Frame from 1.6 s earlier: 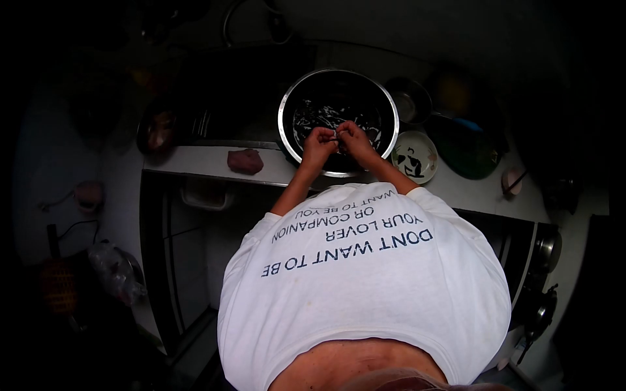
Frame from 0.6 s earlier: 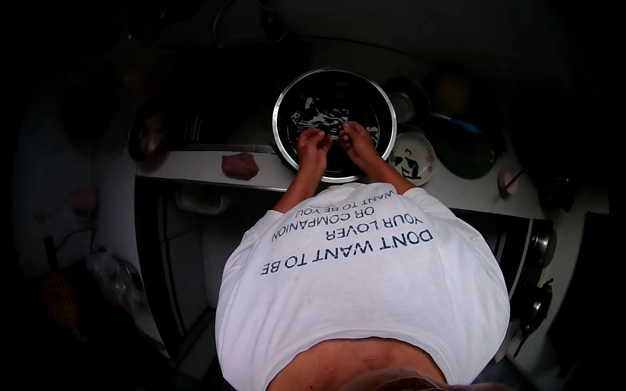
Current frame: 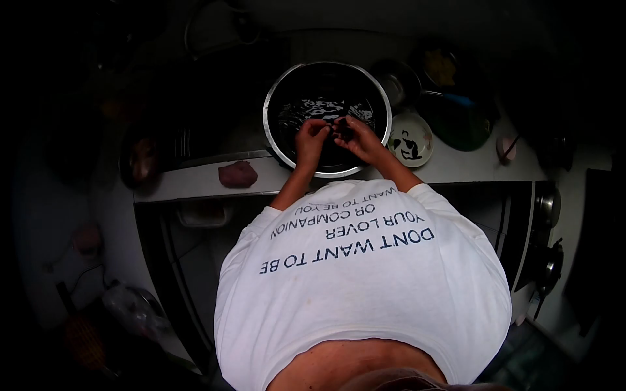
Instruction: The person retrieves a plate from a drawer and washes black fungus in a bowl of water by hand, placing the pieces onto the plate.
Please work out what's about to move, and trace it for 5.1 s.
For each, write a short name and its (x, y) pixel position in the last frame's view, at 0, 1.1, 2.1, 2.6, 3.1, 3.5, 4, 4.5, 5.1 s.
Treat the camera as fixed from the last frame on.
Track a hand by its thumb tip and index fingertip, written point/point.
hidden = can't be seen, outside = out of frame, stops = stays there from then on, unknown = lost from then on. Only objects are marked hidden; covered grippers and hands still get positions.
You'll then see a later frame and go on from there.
black fungus piece: (338, 127) (347, 132) (326, 124) (325, 125) (329, 123) (329, 128) (344, 121) (337, 128) (330, 132)
left hand: (328, 129)/(324, 123) (341, 137)/(338, 138) (328, 128)/(328, 129) (322, 131)/(323, 130) (321, 127)/(320, 126) (326, 128)/(325, 130) (313, 122)/(315, 124) (318, 130)/(321, 122) (324, 134)/(321, 127)
right hand: (347, 121)/(340, 121) (356, 131)/(353, 124) (332, 125)/(331, 123) (326, 131)/(325, 126) (336, 123)/(338, 121) (330, 132)/(331, 131) (339, 120)/(337, 118) (346, 120)/(344, 118) (336, 128)/(333, 127)

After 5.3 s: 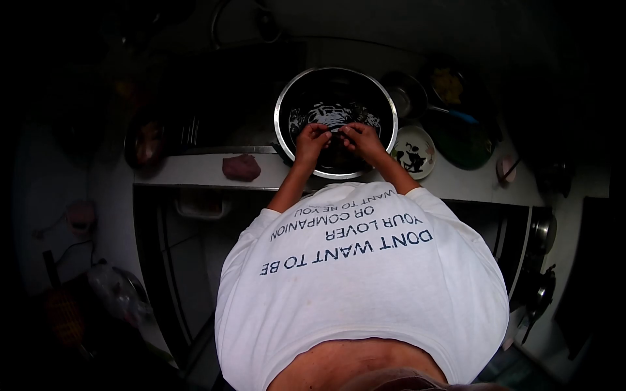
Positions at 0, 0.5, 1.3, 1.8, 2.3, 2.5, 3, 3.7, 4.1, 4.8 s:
black fungus piece: (336, 134) (338, 134) (339, 131) (343, 132) (409, 138) (421, 152) (423, 146) hidden hidden hidden
left hand: (330, 134)/(325, 128) (336, 137)/(334, 132) (328, 133)/(325, 125) (340, 132)/(335, 122) (356, 134)/(357, 120) (348, 141)/(349, 125) (352, 147)/(349, 145) (327, 132)/(324, 124) (323, 125)/(323, 123) (325, 126)/(323, 124)
right hand: (344, 130)/(341, 131) (342, 134)/(340, 134) (349, 131)/(345, 129) (348, 135)/(344, 133) (408, 134)/(406, 132) (426, 146)/(423, 143) (424, 128)/(419, 125) (337, 138)/(335, 135) (341, 125)/(337, 113) (334, 127)/(334, 119)

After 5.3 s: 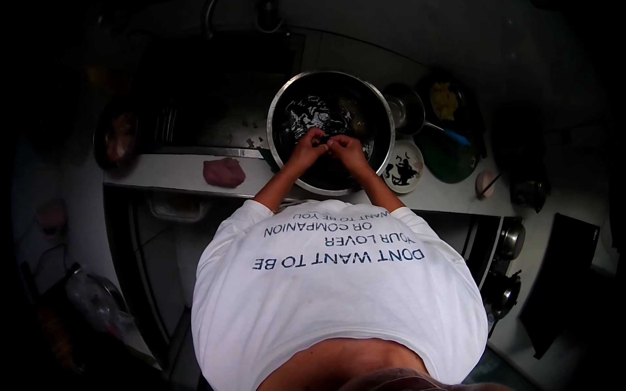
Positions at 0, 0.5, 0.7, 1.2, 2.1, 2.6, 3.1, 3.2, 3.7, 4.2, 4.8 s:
black fungus piece: (326, 142) (330, 141) (329, 141) (327, 145) (328, 142) (324, 142) (325, 140) (329, 141) (330, 146) (326, 147) (345, 143)
left hand: (327, 147)/(326, 137) (326, 142)/(324, 138) (327, 144)/(325, 140) (326, 141)/(325, 141) (330, 149)/(329, 145) (327, 148)/(326, 141) (326, 147)/(322, 142) (328, 148)/(324, 142) (331, 154)/(333, 142) (309, 126)/(328, 133) (311, 124)/(331, 130)
right hand: (329, 143)/(327, 143) (336, 142)/(337, 139) (335, 142)/(335, 139) (332, 143)/(331, 140) (331, 139)/(335, 139) (329, 143)/(330, 150) (342, 140)/(337, 143) (348, 140)/(341, 139) (334, 144)/(335, 140) (335, 150)/(336, 144) (346, 143)/(344, 142)

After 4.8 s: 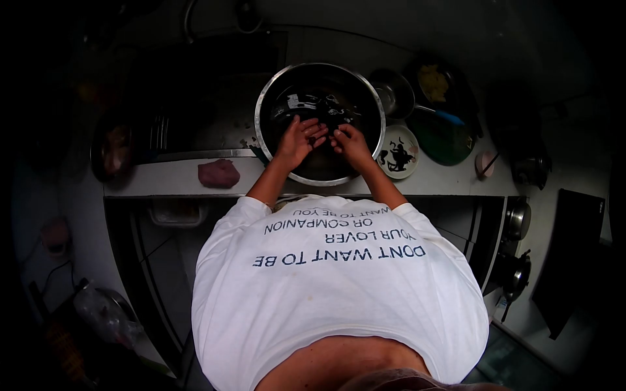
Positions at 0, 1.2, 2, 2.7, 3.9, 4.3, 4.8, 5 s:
black fungus piece: (334, 132) (319, 140) (315, 137) (325, 141) (323, 131) (320, 137) stops
left hand: (297, 116)/(319, 121) (319, 138)/(319, 139) (319, 141)/(315, 130) (302, 129)/(302, 116) (314, 144)/(315, 119) (308, 147)/(324, 123) (303, 133)/(310, 119) (312, 129)/(313, 113)
right hand: (335, 132)/(333, 131) (324, 138)/(322, 135) (319, 137)/(317, 134) (328, 142)/(328, 135) (329, 128)/(328, 124) (324, 139)/(324, 133) (329, 144)/(331, 139) (326, 138)/(325, 140)

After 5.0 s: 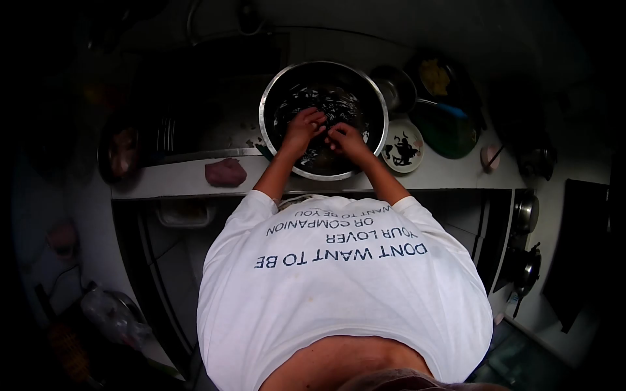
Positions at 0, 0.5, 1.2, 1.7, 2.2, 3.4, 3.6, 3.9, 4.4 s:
black fungus piece: (327, 132) (334, 129) (342, 133) (338, 132) (332, 131) (400, 141) hidden hidden hidden
left hand: (315, 124)/(316, 109) (330, 126)/(328, 106) (339, 136)/(337, 132) (333, 132)/(337, 130) (326, 128)/(328, 129) (316, 145)/(315, 141) (321, 138)/(318, 136) (317, 133)/(312, 130) (320, 135)/(317, 132)
right hand: (330, 133)/(329, 135) (336, 129)/(335, 124) (343, 135)/(343, 127) (342, 128)/(340, 127) (336, 132)/(338, 126) (403, 132)/(405, 131) (369, 123)/(368, 124) (399, 115)/(398, 110) (416, 136)/(417, 133)

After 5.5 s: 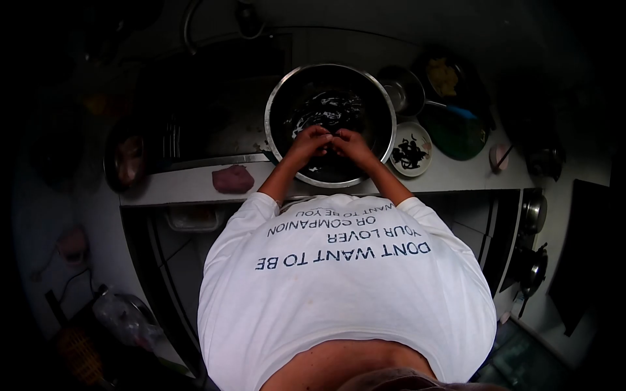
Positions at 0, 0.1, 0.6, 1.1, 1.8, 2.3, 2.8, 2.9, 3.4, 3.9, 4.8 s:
black fungus piece: (331, 139) (330, 139) (329, 134) (331, 132) (329, 131) (330, 135) (334, 135) (334, 136) (333, 138) (337, 140) (348, 138)
right hand: (332, 137)/(333, 143) (334, 133)/(333, 141) (332, 133)/(330, 136) (338, 128)/(333, 127) (335, 134)/(336, 131) (336, 133)/(334, 133) (340, 134)/(334, 135) (341, 136)/(335, 135) (337, 136)/(336, 139) (340, 137)/(338, 134) (360, 140)/(364, 133)

